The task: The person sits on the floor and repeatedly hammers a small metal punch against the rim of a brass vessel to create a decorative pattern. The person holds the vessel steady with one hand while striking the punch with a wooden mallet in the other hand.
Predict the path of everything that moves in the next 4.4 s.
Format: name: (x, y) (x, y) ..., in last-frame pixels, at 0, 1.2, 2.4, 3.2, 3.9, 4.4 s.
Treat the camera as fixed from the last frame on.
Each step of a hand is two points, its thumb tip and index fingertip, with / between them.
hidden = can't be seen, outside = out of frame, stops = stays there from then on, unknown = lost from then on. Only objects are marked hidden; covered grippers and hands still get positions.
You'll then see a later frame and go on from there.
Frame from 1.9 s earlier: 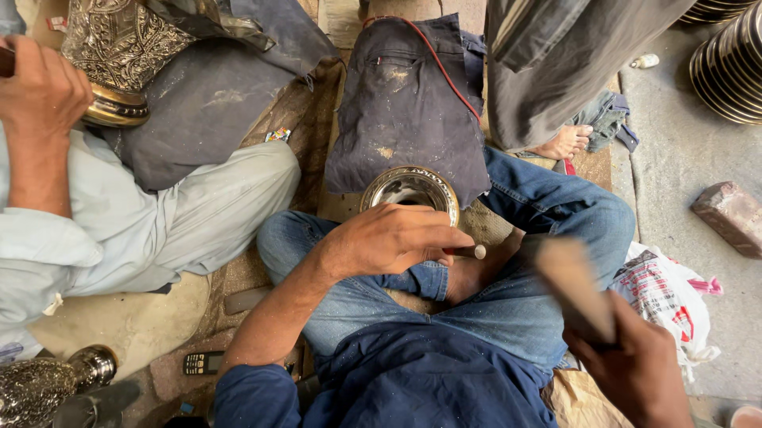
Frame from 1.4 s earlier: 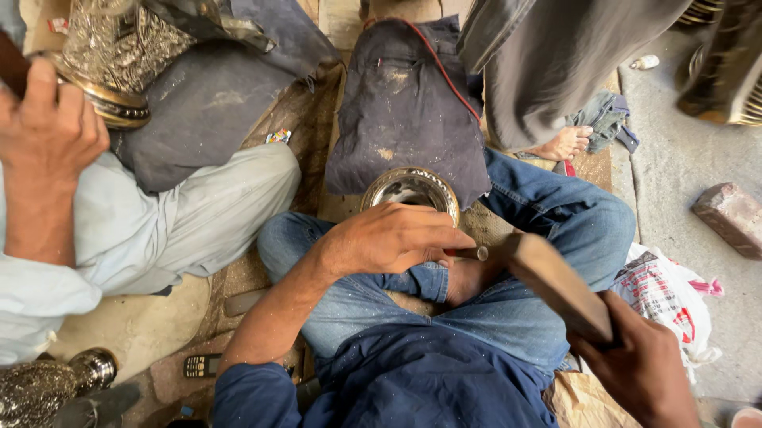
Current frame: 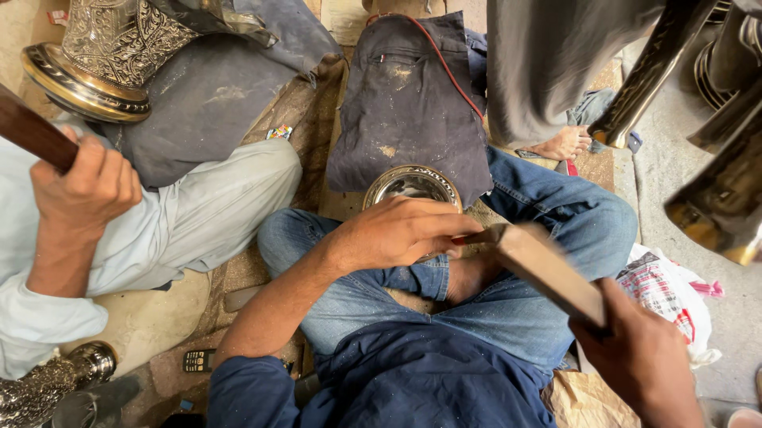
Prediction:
wooden mallet: (555, 281) (561, 284) (566, 295) (571, 293) (571, 266) (569, 264)
small metal punch with red band: (469, 239) (454, 247) (459, 256) (463, 256) (463, 242) (447, 252)
left hand: (452, 251)/(476, 226) (444, 264)/(459, 234) (439, 269)/(464, 248) (440, 267)/(467, 247) (438, 257)/(465, 233) (433, 269)/(452, 245)
right hand: (580, 329)/(606, 309) (561, 316)/(587, 296) (568, 331)/(590, 306) (568, 331)/(592, 296) (574, 306)/(601, 291) (576, 303)/(605, 279)

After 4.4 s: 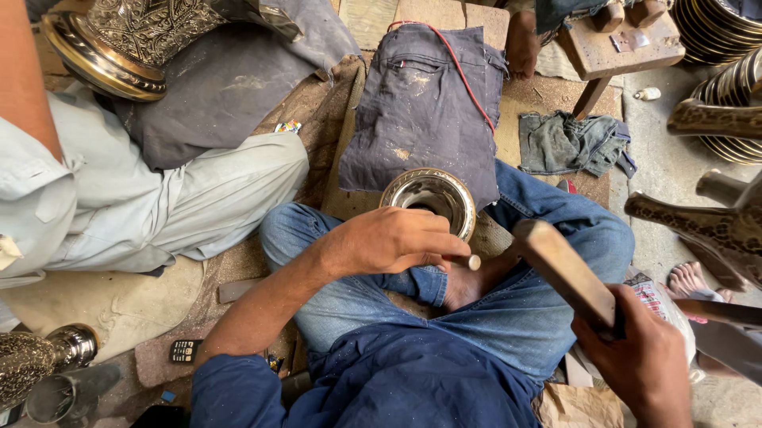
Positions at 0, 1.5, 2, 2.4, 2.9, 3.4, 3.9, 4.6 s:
wooden mallet: (569, 279) (557, 305) (583, 309) (555, 306) (656, 305) (583, 280) (598, 306) (592, 307)
left hand: (445, 274)/(466, 251) (441, 268)/(475, 261) (445, 276)/(479, 263) (448, 275)/(480, 262) (449, 265)/(479, 247) (434, 274)/(461, 257) (439, 274)/(468, 261) (440, 276)/(470, 268)
right hand: (574, 318)/(604, 296) (569, 338)/(588, 317) (575, 344)/(601, 297) (565, 339)/(587, 317) (570, 309)/(585, 297) (571, 317)/(598, 296) (574, 327)/(592, 302) (578, 323)/(599, 294)

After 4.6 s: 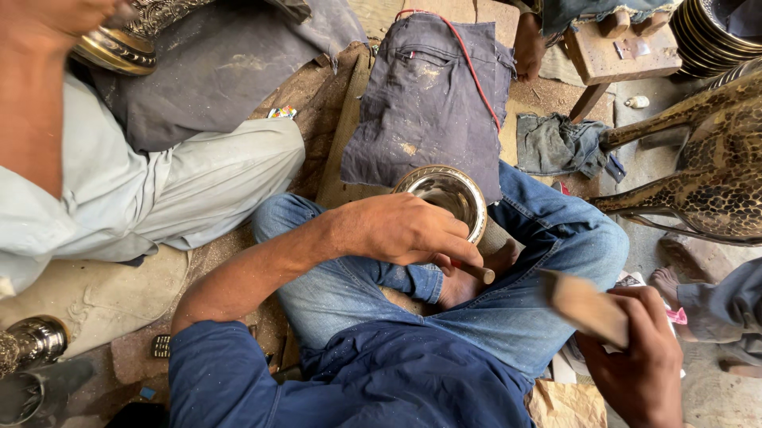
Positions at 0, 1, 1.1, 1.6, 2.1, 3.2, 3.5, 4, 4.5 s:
wooden mallet: (591, 311) (591, 318) (567, 317) (648, 339) (573, 283) (502, 188) (563, 253) (630, 279) (631, 313)
small metal punch with red band: (472, 269) (476, 275) (476, 275) (481, 261) (390, 140) (378, 232) (420, 214) (495, 233) (491, 231)
left hand: (447, 273)/(480, 267) (446, 275)/(481, 271) (446, 275)/(480, 273) (456, 275)/(488, 256) (403, 158)/(406, 146) (390, 242)/(387, 228) (434, 225)/(438, 206) (489, 248)/(503, 223) (488, 253)/(499, 224)
right hand: (575, 325)/(599, 299) (575, 330)/(597, 303) (579, 330)/(595, 309) (611, 318)/(648, 312) (530, 302)/(530, 277) (476, 202)/(469, 180) (522, 274)/(530, 241) (571, 310)/(587, 280) (576, 328)/(617, 303)

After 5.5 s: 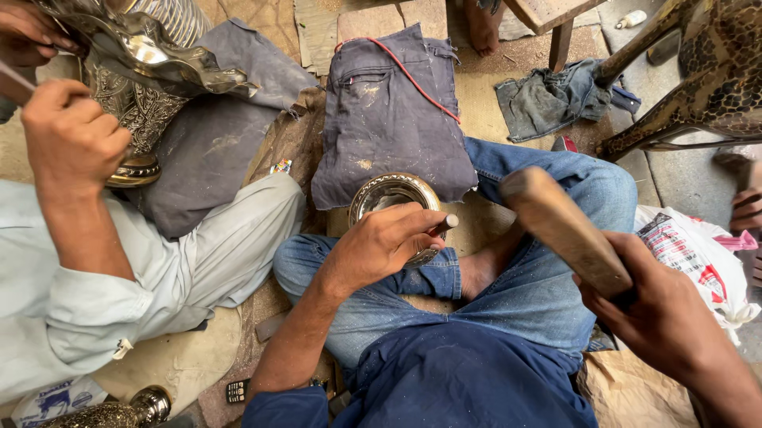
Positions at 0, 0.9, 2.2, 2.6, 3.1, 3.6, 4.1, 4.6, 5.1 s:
wooden mallet: (569, 235) (537, 249) (615, 240) (578, 233) (550, 231) (610, 197) (578, 205) (570, 190) (590, 184)
small metal punch with red band: (438, 227) (445, 231) (435, 238) (440, 237) (443, 230) (446, 230) (451, 224) (445, 209) (442, 228)
small round brass vessel: (395, 216) (397, 220) (398, 216) (399, 215) (389, 220) (379, 223) (381, 217) (380, 212) (382, 207)
left hand: (438, 244)/(444, 217) (436, 246)/(448, 217) (434, 253)/(438, 224) (440, 256)/(446, 226) (435, 250)/(448, 222) (438, 253)/(455, 222) (442, 249)/(460, 216) (437, 231)/(450, 199) (430, 247)/(444, 220)
right hand: (581, 293)/(594, 241) (584, 298)/(590, 257) (569, 292)/(591, 255) (575, 287)/(596, 256) (594, 276)/(599, 235) (593, 247)/(610, 221) (593, 251)/(615, 222) (565, 239)/(587, 211) (591, 238)/(614, 207)

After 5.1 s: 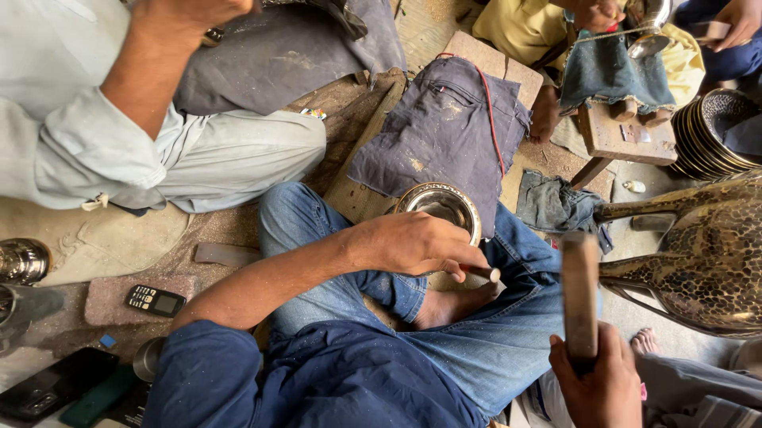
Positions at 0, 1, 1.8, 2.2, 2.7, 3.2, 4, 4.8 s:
wooden mallet: (580, 303) (564, 320) (534, 326) (538, 324) (578, 330) (549, 311) (566, 338) (550, 328)
right hand: (556, 344)/(587, 330) (552, 357)/(583, 337) (545, 367)/(566, 348) (548, 362)/(570, 346) (551, 355)/(580, 356) (556, 351)/(577, 331) (559, 361)/(584, 339) (559, 365)/(580, 341)

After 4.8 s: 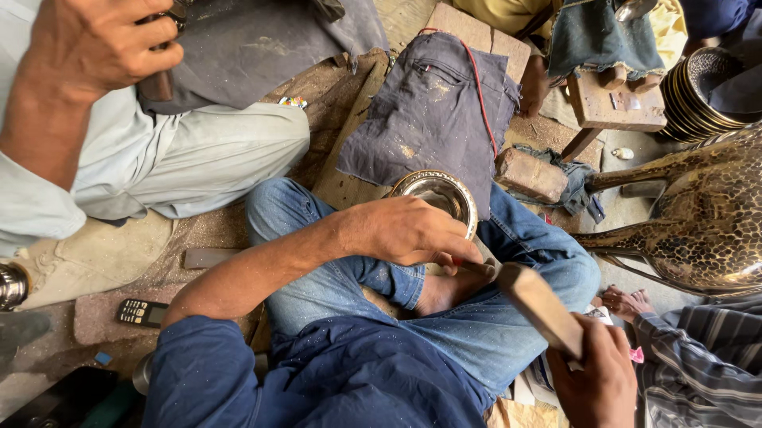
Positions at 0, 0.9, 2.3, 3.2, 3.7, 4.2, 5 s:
wooden mallet: (543, 311) (598, 324) (608, 310) (622, 324) (566, 314) (611, 328) (565, 316)
small metal punch with red band: (476, 267) (477, 273) (465, 249) (470, 263) (472, 266) (476, 272) (478, 273)
left hand: (450, 278)/(478, 267) (451, 280)/(486, 268) (446, 267)/(474, 248) (450, 276)/(481, 265) (448, 275)/(482, 269) stops
right hand: (552, 346)/(573, 323) (554, 342)/(580, 329) (551, 333)/(575, 312) (568, 334)/(593, 321) (573, 342)/(591, 321) (573, 343)/(600, 318) (574, 343)/(591, 322)

